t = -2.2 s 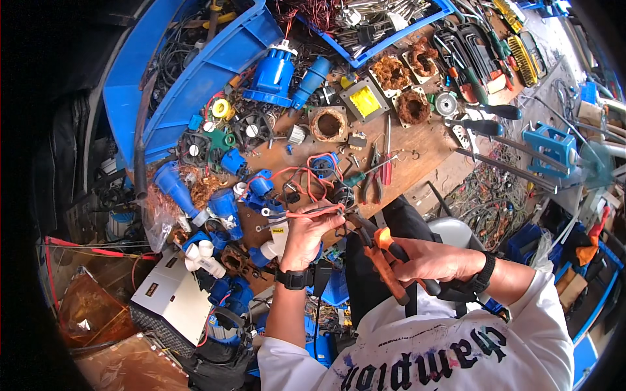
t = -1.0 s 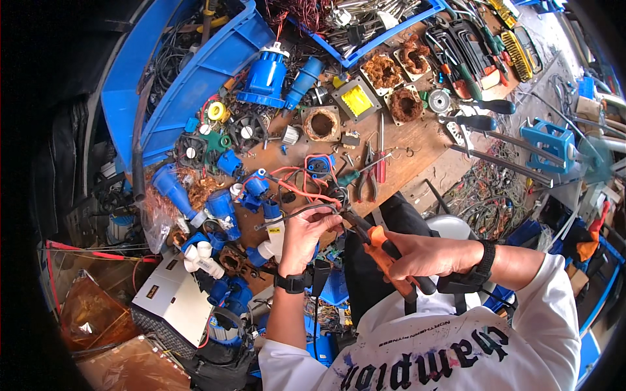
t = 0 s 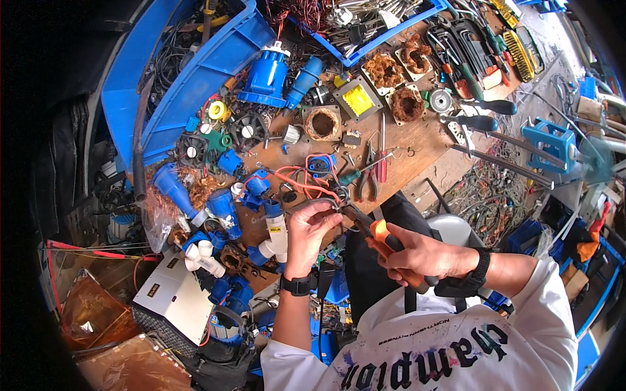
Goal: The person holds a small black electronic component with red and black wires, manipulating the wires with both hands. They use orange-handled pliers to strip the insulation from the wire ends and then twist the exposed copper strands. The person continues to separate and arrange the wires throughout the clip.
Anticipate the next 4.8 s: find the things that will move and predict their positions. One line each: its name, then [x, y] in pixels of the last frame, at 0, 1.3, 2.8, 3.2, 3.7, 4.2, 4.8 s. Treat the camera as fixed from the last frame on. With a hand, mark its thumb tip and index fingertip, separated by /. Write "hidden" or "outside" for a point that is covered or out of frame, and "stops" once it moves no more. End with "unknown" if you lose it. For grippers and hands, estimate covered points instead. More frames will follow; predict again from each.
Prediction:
orange-handled pliers: [379, 238] [375, 235] [377, 231] [375, 231] [373, 234] [369, 229] [354, 210]
left hand: [337, 215]/[334, 206] [334, 216]/[331, 207] [332, 210]/[331, 200] [330, 209]/[330, 201] [328, 207]/[328, 198] [319, 218]/[311, 213] [348, 233]/[358, 238]
right hand: [385, 267]/[370, 245] [376, 265]/[385, 263] [380, 260]/[384, 257] [384, 266]/[378, 259] [380, 263]/[391, 266] [371, 260]/[379, 263] [350, 223]/[350, 228]

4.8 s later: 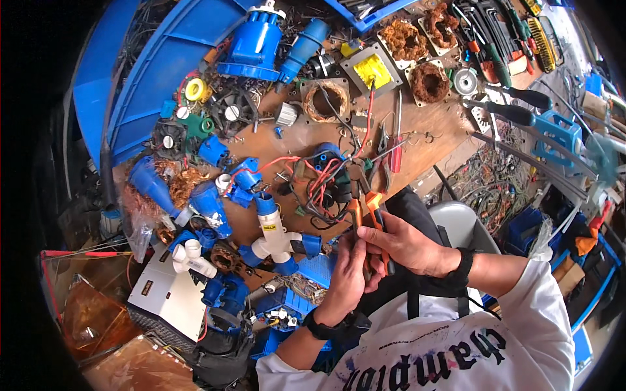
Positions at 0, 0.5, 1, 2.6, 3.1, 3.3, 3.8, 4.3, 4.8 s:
orange-handled pliers: [366, 210] [364, 201] [389, 209] [399, 213] [401, 211] [400, 211] [406, 199] [416, 188] [398, 226]
black component with red and black wires: [337, 189] [337, 189] [337, 189] [350, 184] [354, 184] [353, 183] [354, 183] [356, 182] [349, 178]
left hand: [358, 238]/[369, 241] [343, 234]/[358, 230] [382, 247]/[383, 236] [341, 186]/[355, 188] [353, 190]/[363, 196] [354, 188]/[362, 196] [345, 192]/[358, 203] [346, 194]/[359, 200] [358, 203]/[358, 181]
right hand: [362, 228]/[360, 231] [370, 227]/[362, 218] [391, 243]/[379, 226] [411, 251]/[394, 229] [418, 265]/[402, 246] [421, 264]/[411, 246] [425, 257]/[426, 242] [426, 239]/[418, 214] [417, 265]/[391, 217]

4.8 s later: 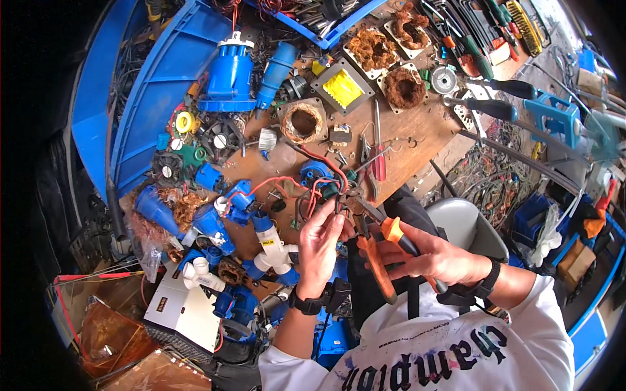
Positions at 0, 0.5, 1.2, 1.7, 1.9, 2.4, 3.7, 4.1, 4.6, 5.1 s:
orange-handled pliers: [379, 237] [385, 241] [386, 242] [385, 244] [387, 242] [385, 246] [385, 246] [379, 244] [382, 243] [384, 250]
left hand: [340, 217]/[340, 196] [344, 220]/[339, 199] [343, 223]/[341, 202] [341, 225]/[338, 205] [341, 227]/[338, 206] [341, 227]/[338, 207] [331, 220]/[334, 203] [324, 224]/[325, 205] [330, 223]/[328, 203] [320, 217]/[323, 201]
right hand: [400, 272]/[373, 228] [406, 278]/[376, 234] [416, 272]/[377, 241] [404, 272]/[375, 246] [409, 273]/[376, 245] [400, 278]/[374, 252] [386, 259]/[371, 258] [397, 279]/[377, 263] [378, 271]/[393, 276] [387, 276]/[399, 282]

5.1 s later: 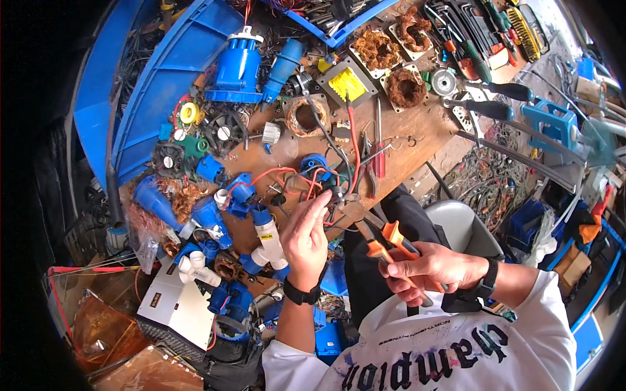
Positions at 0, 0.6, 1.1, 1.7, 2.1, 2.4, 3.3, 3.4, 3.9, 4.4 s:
orange-handled pliers: [384, 241] [383, 242] [388, 231] [387, 210] [386, 178] [382, 174] [372, 178] [372, 178] [378, 178] [405, 165]
left hand: [321, 208]/[325, 192] [327, 205]/[335, 196] [325, 208]/[333, 200] [345, 218]/[342, 220] [353, 227]/[350, 229] [353, 226]/[347, 230] [345, 233]/[344, 227] [346, 234]/[344, 229] [315, 207]/[325, 206] [309, 222]/[296, 190]
right hand: [387, 267]/[398, 274] [385, 273]/[394, 280] [393, 269]/[383, 262] [381, 247]/[381, 241] [371, 216]/[375, 213] [362, 217]/[366, 210] [358, 222]/[361, 201] [357, 220]/[362, 206] [363, 222]/[360, 200] [390, 190]/[387, 186]

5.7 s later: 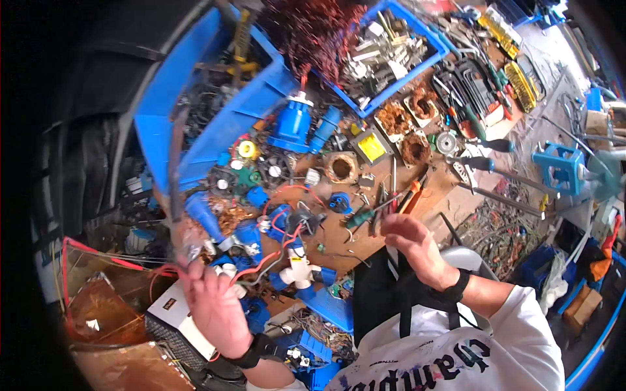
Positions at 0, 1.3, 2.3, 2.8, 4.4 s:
black component with red and black wires: [301, 223] [257, 288] [273, 264] [298, 287] [270, 254]
left hand: [186, 281]/[180, 254] [311, 245]/[258, 223] [280, 251]/[273, 236] [296, 280]/[291, 262] [248, 218]/[266, 218]
right hand: [390, 241]/[386, 224] [194, 357]/[214, 351] [281, 283]/[269, 246] [275, 284]/[274, 265] [457, 169]/[454, 169]

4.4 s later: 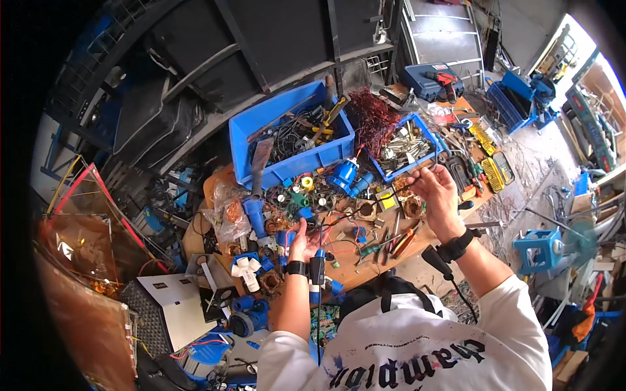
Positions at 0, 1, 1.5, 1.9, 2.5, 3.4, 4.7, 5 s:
black component with red and black wires: [328, 228] [334, 220] [335, 225] [336, 228] [333, 220] [325, 222] [322, 214] [324, 209]
left hand: [302, 220]/[313, 225] [327, 220]/[326, 220] [320, 220]/[324, 221] [319, 216]/[320, 221] [331, 217]/[328, 214] [310, 215]/[312, 211] [289, 210]/[286, 206] [290, 206]/[287, 200]
right hand: [425, 170]/[425, 172] [352, 218]/[352, 217] [353, 219]/[349, 227] [359, 220]/[357, 223] [358, 219]/[355, 215] [399, 235]/[395, 234] [396, 238]/[388, 237] [396, 235]/[387, 232]

